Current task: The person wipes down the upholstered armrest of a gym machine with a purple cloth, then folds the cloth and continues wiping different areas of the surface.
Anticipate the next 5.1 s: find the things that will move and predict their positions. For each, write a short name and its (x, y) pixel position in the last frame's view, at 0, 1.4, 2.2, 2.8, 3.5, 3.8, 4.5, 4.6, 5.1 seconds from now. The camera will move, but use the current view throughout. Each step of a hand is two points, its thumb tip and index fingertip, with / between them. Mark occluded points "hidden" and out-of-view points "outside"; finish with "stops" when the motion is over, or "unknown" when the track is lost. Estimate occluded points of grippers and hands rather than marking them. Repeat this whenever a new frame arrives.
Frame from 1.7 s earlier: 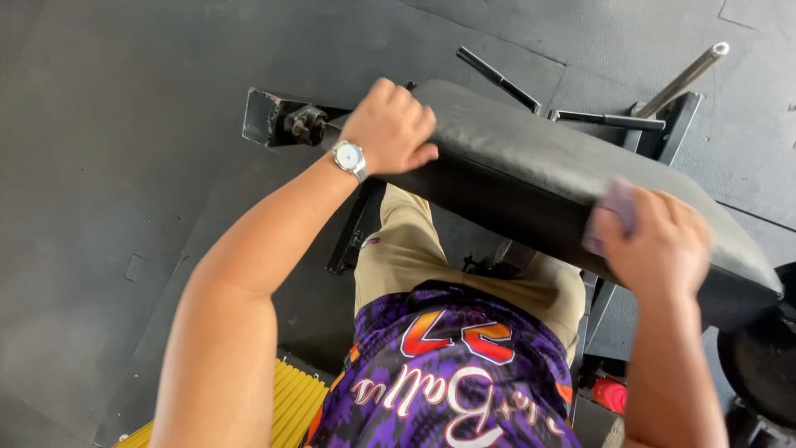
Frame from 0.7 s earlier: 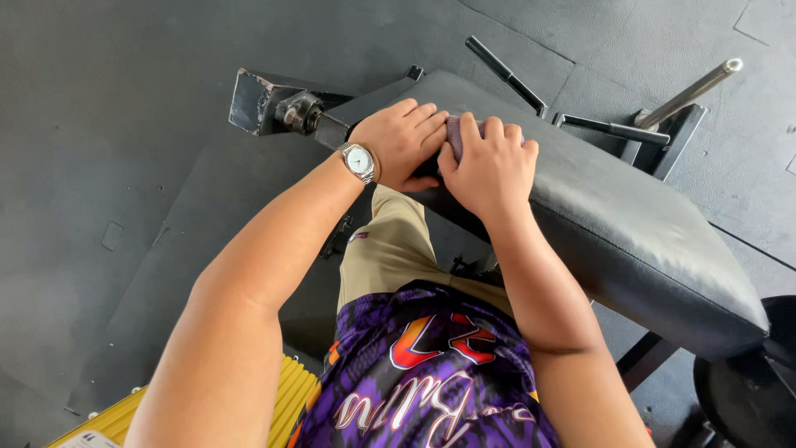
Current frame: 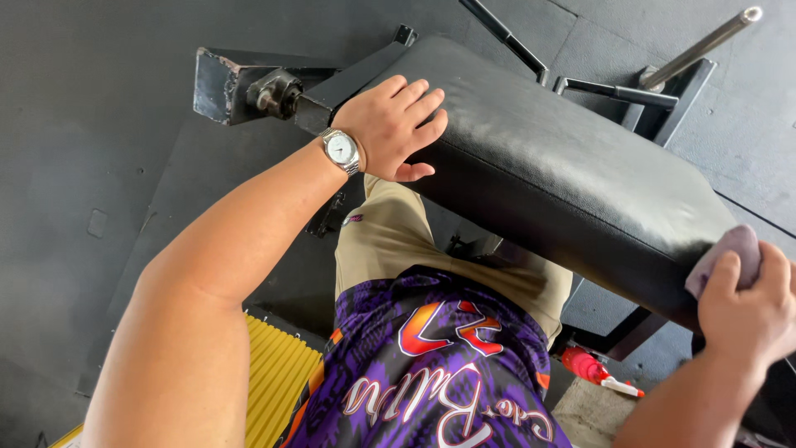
purple cloth: (726, 259) (748, 244) (483, 131) (659, 257) (643, 244) (482, 160) (686, 318) (703, 329) (621, 279)
left hand: (438, 178)/(442, 123) (412, 78)/(394, 62) (408, 75)/(393, 62) (391, 75)/(386, 64) (399, 82)/(390, 67) (401, 70)/(394, 58) (376, 74)/(376, 75) (375, 75)/(376, 77) (388, 77)/(384, 83)
right hand: (733, 262)/(757, 249) (752, 234)/(759, 240) (413, 163)/(430, 112) (598, 264)/(636, 240) (579, 240)/(630, 220) (410, 193)/(428, 154) (625, 312)/(661, 308) (638, 322)/(681, 321) (555, 289)/(598, 260)

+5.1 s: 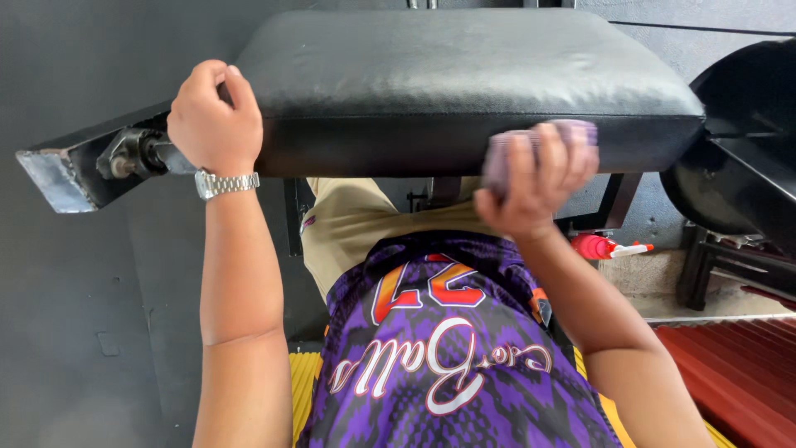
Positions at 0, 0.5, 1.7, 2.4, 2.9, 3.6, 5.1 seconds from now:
purple cloth: (537, 154) (299, 118) (515, 132) (222, 104) (323, 148) (290, 41) (334, 127)
left hand: (229, 78)/(232, 86) (211, 150)/(178, 119) (510, 158)/(550, 147) (252, 132)/(204, 97) (358, 175)/(350, 145) (310, 51)/(293, 32) (336, 172)/(362, 134)
right hand: (484, 196)/(512, 147) (257, 173)/(242, 147) outside (507, 11)/outside (507, 8)/outside (505, 23)/outside (503, 4)/outside

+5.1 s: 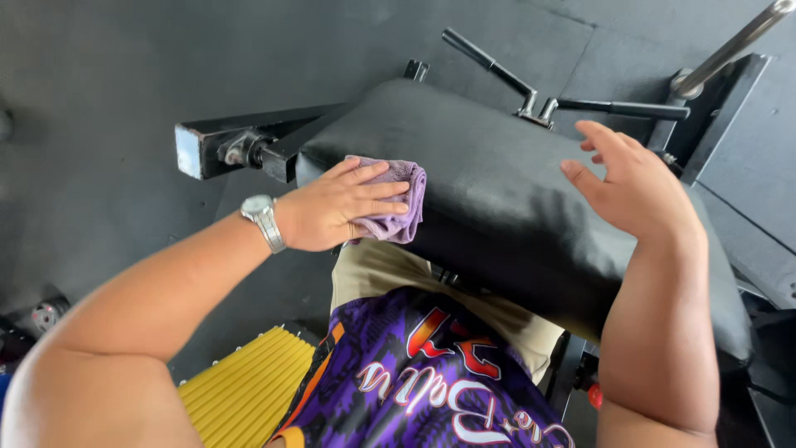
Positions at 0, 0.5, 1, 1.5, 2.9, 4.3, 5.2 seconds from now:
purple cloth: (388, 200) (409, 163) (464, 108) (456, 153) (516, 120) (522, 136) (501, 250)
left hand: (373, 235)/(408, 215) (393, 176)/(429, 156) (479, 110)/(477, 103) (453, 175)/(471, 155) (512, 127)/(529, 121) (521, 142)/(536, 127) (472, 287)/(515, 286)
right hand: (568, 171)/(578, 135) (558, 183)/(566, 148) (562, 183)/(578, 139) (573, 169)/(592, 124) (559, 179)/(577, 129) (557, 184)/(582, 132) (652, 122)/(681, 97)

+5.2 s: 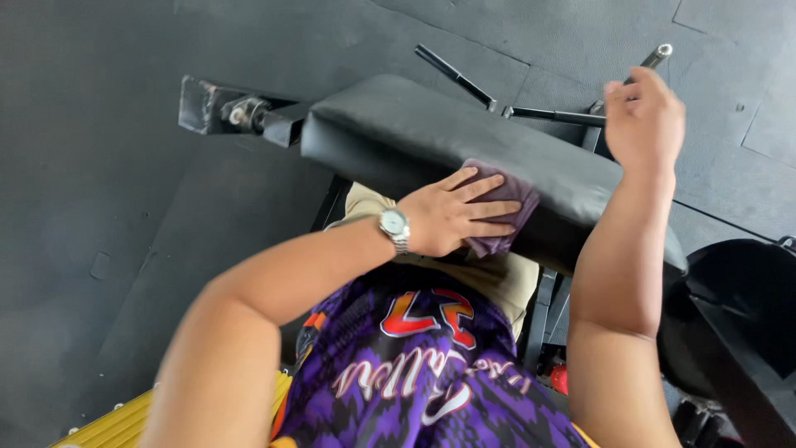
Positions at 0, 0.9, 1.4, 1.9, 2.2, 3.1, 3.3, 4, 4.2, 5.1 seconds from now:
purple cloth: (500, 208) (497, 207) (499, 133) (523, 147) (538, 157) (558, 171) (531, 142) (537, 142) (560, 172) (567, 167)
left hand: (474, 245)/(515, 238) (551, 10)/(545, 9) (523, 92)/(513, 76) (523, 94)/(517, 62) (516, 84)/(515, 70) (516, 92)/(511, 77) (531, 81)/(521, 60) (521, 107)/(524, 78) (517, 101)/(525, 75) (514, 109)/(520, 86)
right hand: (615, 91)/(632, 75) (450, 219)/(479, 198) (486, 143)/(486, 137) (482, 128)/(497, 128) (529, 179)/(517, 159) (541, 185)/(532, 168) (515, 151)/(508, 146) (527, 149)/(531, 153) (557, 184)/(549, 171) (557, 171)/(551, 165)

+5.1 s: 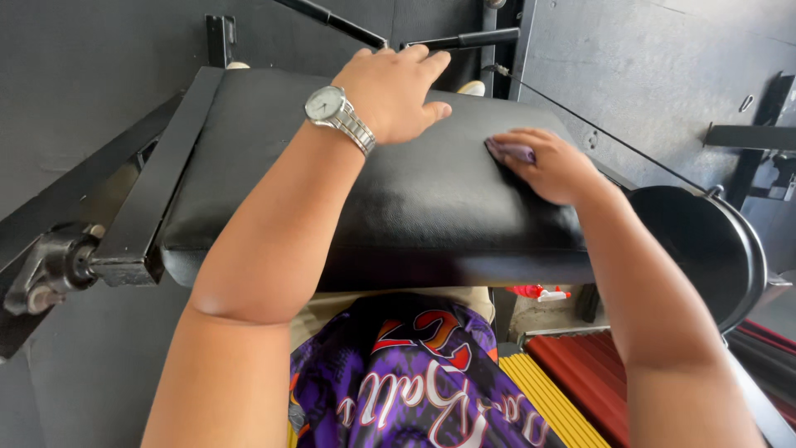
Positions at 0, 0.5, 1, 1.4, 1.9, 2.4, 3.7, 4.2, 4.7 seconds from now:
purple cloth: (512, 151) (459, 92) (599, 237) (603, 246) (516, 118) (510, 101) (542, 106) (472, 49) (500, 19)
left hand: (448, 113)/(442, 65) (449, 108)/(439, 51) (453, 115)/(451, 68) (448, 101)/(402, 91) (457, 117)/(438, 87) (457, 145)/(460, 95) (434, 99)/(426, 39) outside (496, 131)/(486, 36)
right hand: (505, 162)/(492, 145) (454, 107)/(448, 97) (584, 261)/(578, 242) (580, 257)/(584, 233) (505, 128)/(504, 117) (491, 113)/(491, 100) (522, 119)/(526, 111) (517, 38)/(485, 8) (554, 46)/outside

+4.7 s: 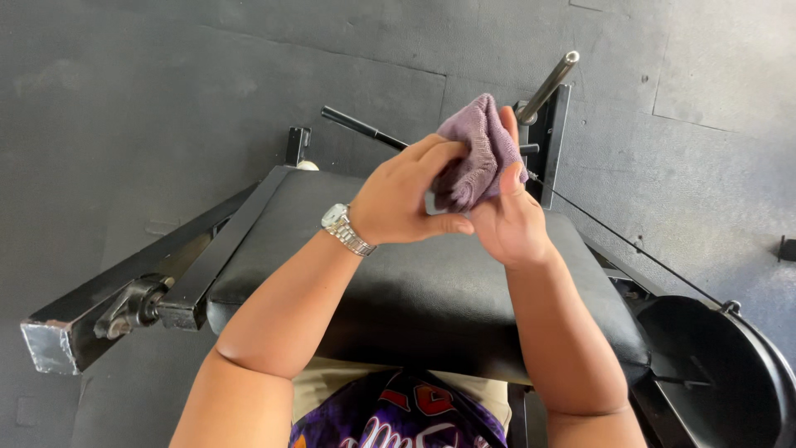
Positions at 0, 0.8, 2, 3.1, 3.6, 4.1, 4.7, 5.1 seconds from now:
purple cloth: (478, 152) (420, 156) (493, 160) (470, 166) (470, 175) (471, 170) (465, 178) (466, 177)
left hand: (477, 232)/(469, 162) (425, 143)/(432, 131) (482, 224)/(491, 197) (458, 193)/(473, 184) (455, 194)/(471, 190) (470, 215)/(485, 204) stops
right hand: (519, 172)/(512, 118) (518, 165)/(547, 143) (500, 206)/(513, 193) (476, 200)/(474, 187) (475, 202)/(475, 198) stops

